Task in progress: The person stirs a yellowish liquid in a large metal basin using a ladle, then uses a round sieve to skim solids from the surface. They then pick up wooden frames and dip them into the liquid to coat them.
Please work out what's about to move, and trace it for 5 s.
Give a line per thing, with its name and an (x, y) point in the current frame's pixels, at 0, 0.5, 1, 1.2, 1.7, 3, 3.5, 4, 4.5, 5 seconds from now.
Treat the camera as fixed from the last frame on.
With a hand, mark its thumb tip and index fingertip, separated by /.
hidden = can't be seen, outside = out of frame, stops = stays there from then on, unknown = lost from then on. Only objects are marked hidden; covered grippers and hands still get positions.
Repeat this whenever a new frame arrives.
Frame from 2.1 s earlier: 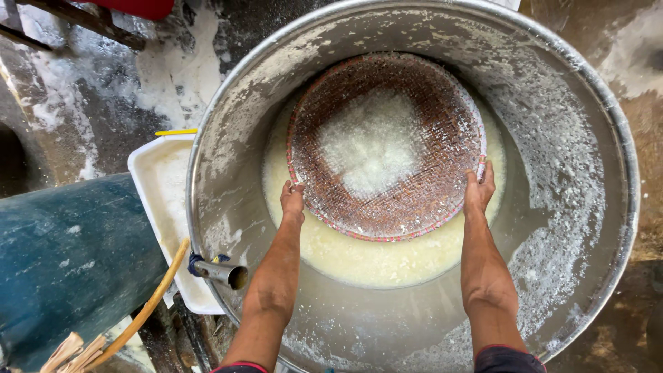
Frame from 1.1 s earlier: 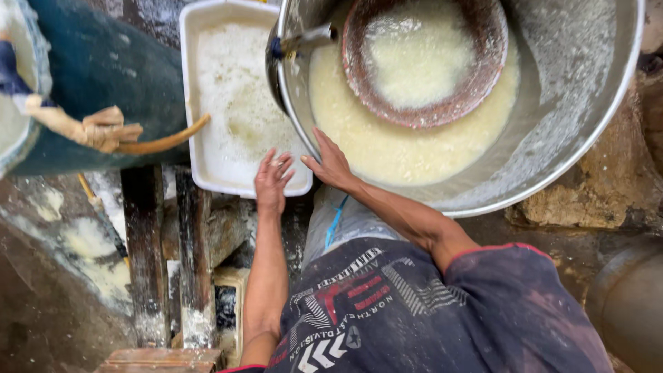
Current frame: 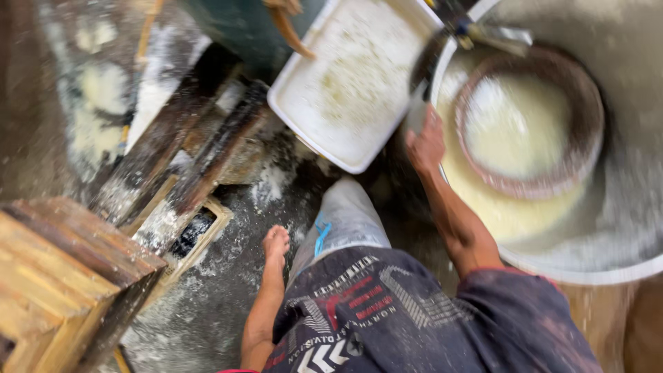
left hand: (284, 224)/(283, 221) (278, 217)/(279, 220) (231, 260)/(227, 259) (190, 294)/(187, 293) outside outside outside outside outside outside
right hand: (411, 134)/(432, 107) (324, 134)/(325, 104) (173, 222)/(157, 212) (76, 302)/(53, 293) outside outside outside outside outside outside

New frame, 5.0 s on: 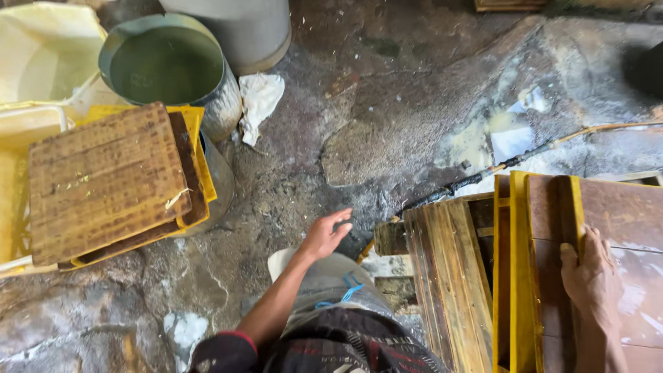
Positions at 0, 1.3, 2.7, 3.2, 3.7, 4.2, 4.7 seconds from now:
stack of yellow-edged wooden boards: (590, 280) (590, 280) (590, 280) (590, 280) (595, 283) (612, 284) (537, 199)
left hand: (348, 227)/(348, 209) (351, 117)/(358, 111) (553, 78)/(560, 85) outside outside outside (623, 108)/(600, 123)
right hand: (567, 247)/(589, 228) (571, 223)/(572, 227) (564, 276)/(570, 286) (474, 214)/(460, 235) (487, 218)/(474, 234) (489, 213)/(481, 222) (424, 152)/(423, 163)

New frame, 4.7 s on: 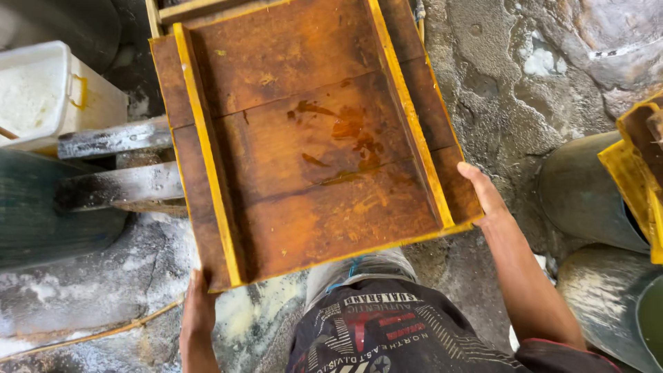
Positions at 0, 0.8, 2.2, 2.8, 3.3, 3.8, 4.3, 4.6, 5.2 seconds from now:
stack of yellow-edged wooden boards: (311, 140) (306, 152) (509, 238) (499, 229) (500, 237) (526, 232) (496, 205) stops
left hand: (196, 266)/(210, 257) (235, 204)/(235, 196) (480, 162)/(473, 170) (509, 155)/(504, 169) (513, 165)/(509, 178) (532, 161)/(514, 176) (566, 213)/(549, 217) (519, 235)/(501, 239) (366, 329)/(367, 329)
right hand: (460, 165)/(444, 164) (449, 153)/(438, 146) (610, 289)/(582, 289) (584, 285)/(561, 280) (576, 284)/(557, 281) (616, 289)/(592, 285) (626, 235)/(618, 239) (568, 236)/(573, 244) (447, 199)/(448, 193)

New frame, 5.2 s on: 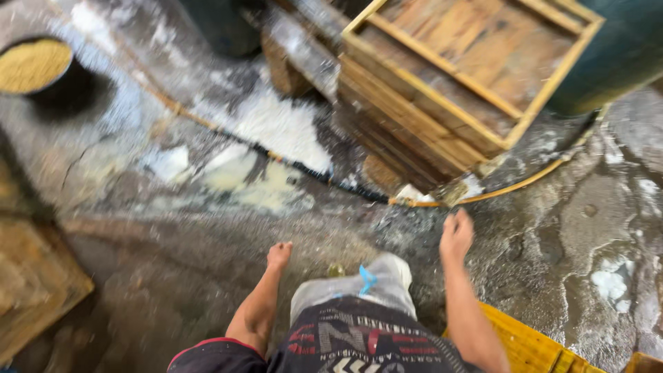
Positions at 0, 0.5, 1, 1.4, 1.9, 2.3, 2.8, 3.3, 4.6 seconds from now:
square wooden frame tray: (471, 57) (471, 57) (440, 76) (421, 80) (418, 54) (441, 20) (464, 53) (456, 70) (314, 26)
left hand: (294, 240)/(291, 245) (257, 247)/(260, 252) (216, 205)/(219, 208) (211, 155)/(211, 160) (198, 82)/(198, 90) (331, 19)/(332, 28) (399, 9)/(390, 27) (397, 14)/(394, 25) outside
right hand: (450, 215)/(454, 215) (449, 74)/(465, 59) (425, 65)/(437, 58) (426, 71)/(429, 81) (412, 56)/(417, 66) (398, 62)/(418, 60) (505, 102)/(525, 114) (523, 119)/(527, 144) (312, 67)/(315, 88)

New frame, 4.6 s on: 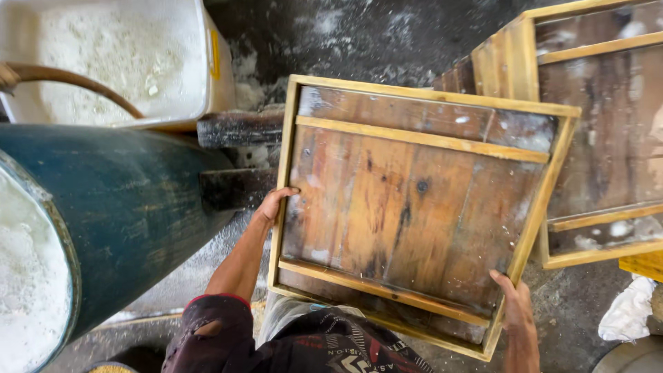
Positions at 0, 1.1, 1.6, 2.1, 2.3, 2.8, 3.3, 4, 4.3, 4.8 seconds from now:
square wooden frame tray: (409, 207) (329, 180) (321, 155) (313, 145) stops
square wooden frame tray: (606, 130) (606, 130) (606, 130) (606, 130) (606, 130) (593, 136) (566, 137) (515, 164) (454, 182) (384, 185)
left hand: (293, 191)/(301, 193) (255, 182)/(262, 185) (273, 188)/(268, 187) (385, 196)/(380, 187) (437, 182)/(432, 178) (494, 204)/(480, 203) (451, 186)/(445, 186) (386, 180)/(379, 168) (331, 188)/(332, 186) (293, 223)/(299, 220)
right hand: (496, 273)/(495, 271) (403, 189)/(412, 195) (397, 189)/(404, 184) (524, 150)/(546, 131) (557, 133)/(580, 114) outside outside (556, 272)/(549, 280) (505, 279)/(499, 289) (468, 228)/(470, 236)

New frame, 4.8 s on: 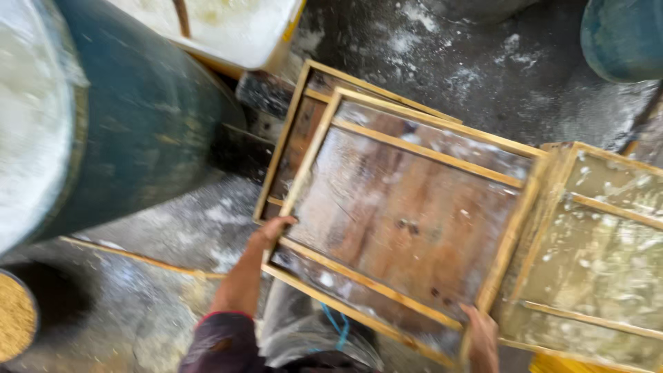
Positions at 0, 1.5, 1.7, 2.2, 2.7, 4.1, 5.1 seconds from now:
square wooden frame tray: (404, 223) (340, 200) (331, 206) (339, 201) (353, 177) (359, 163) (359, 163)
square wooden frame tray: (601, 264) (601, 264) (601, 264) (601, 264) (601, 264) (601, 264) (556, 241)
left hand: (298, 216)/(301, 214) (253, 205)/(253, 209) (253, 203)/(253, 207) (247, 203)/(248, 207) (250, 213)/(248, 214) (531, 235)/(531, 229) (463, 279)/(457, 276)
right hand: (462, 298)/(459, 306) (407, 249)/(401, 249) (411, 249)/(407, 248) (404, 253)/(400, 254) (400, 260)/(400, 258) (588, 259)/(577, 254) (613, 311)/(613, 319)

